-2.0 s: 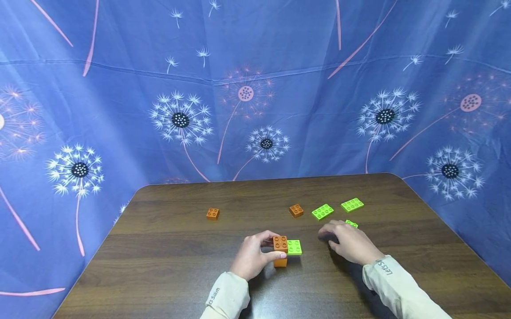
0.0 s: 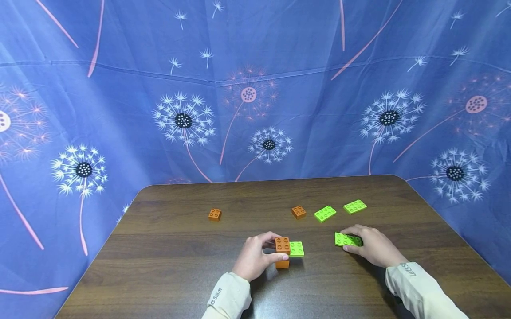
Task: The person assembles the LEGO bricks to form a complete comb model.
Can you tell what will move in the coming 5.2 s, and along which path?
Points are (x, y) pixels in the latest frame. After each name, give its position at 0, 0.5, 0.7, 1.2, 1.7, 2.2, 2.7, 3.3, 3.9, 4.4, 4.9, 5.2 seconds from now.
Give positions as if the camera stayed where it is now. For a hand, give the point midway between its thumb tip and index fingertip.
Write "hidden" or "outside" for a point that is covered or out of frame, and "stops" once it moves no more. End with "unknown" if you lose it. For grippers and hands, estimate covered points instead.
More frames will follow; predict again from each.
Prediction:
lime green flat LEGO plate: (348, 240) (342, 239) (337, 238) (327, 237) (318, 237) (306, 237) (297, 240) (291, 241) stops
right hand: (348, 244) (341, 241) (336, 239) (325, 239) (316, 238) (304, 239) (295, 242) (289, 243) (287, 246) stops

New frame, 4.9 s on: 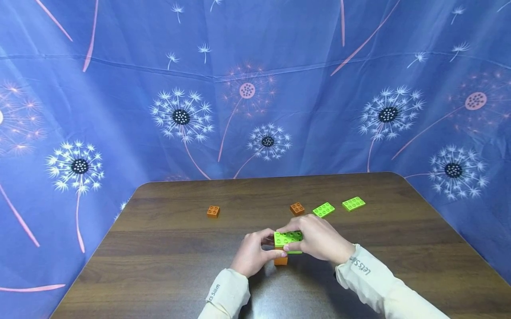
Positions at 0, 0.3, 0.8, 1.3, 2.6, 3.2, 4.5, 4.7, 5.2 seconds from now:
left hand: (290, 250) (290, 250) (290, 250) (290, 250) (279, 249) (246, 220) (215, 215) stops

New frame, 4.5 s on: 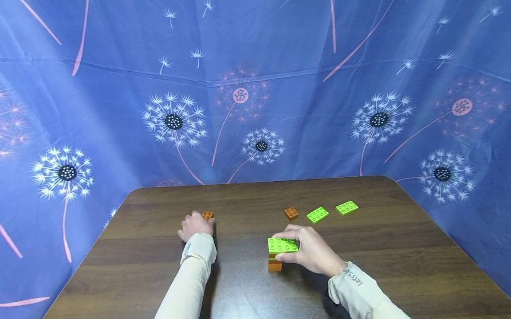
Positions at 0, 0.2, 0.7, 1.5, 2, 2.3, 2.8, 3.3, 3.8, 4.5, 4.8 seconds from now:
orange square LEGO brick: (208, 216) (207, 216) (208, 218) (226, 219) (247, 223) (257, 228) (270, 236) (275, 241) stops
left hand: (208, 221) (208, 222) (207, 224) (228, 222) (249, 226) (259, 232) (272, 240) (276, 245) (283, 246) stops

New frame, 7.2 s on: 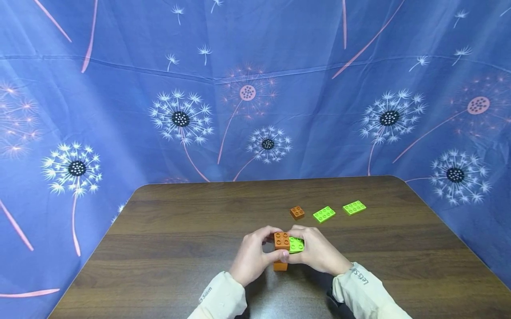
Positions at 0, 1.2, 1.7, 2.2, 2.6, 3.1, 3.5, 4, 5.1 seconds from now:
right hand: (287, 255) (291, 250) (315, 244) (333, 232) (336, 221) (332, 215) (328, 217) (330, 224) (326, 224)

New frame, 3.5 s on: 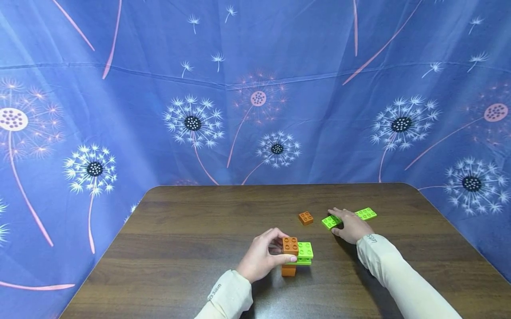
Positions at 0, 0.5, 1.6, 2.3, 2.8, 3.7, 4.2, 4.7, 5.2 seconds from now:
lime green flat LEGO plate: (332, 222) (334, 227) (335, 229) (326, 228) (313, 233) (300, 239) stops
right hand: (337, 223) (339, 231) (335, 230) (324, 229) (312, 234) (297, 242) (297, 244) stops

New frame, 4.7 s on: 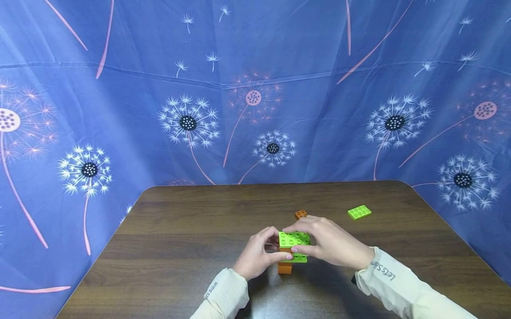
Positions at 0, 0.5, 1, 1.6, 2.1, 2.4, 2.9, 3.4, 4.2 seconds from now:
right hand: (292, 244) (293, 244) (292, 245) (292, 246) (291, 246) (292, 245) (292, 243) (305, 246) (320, 231)

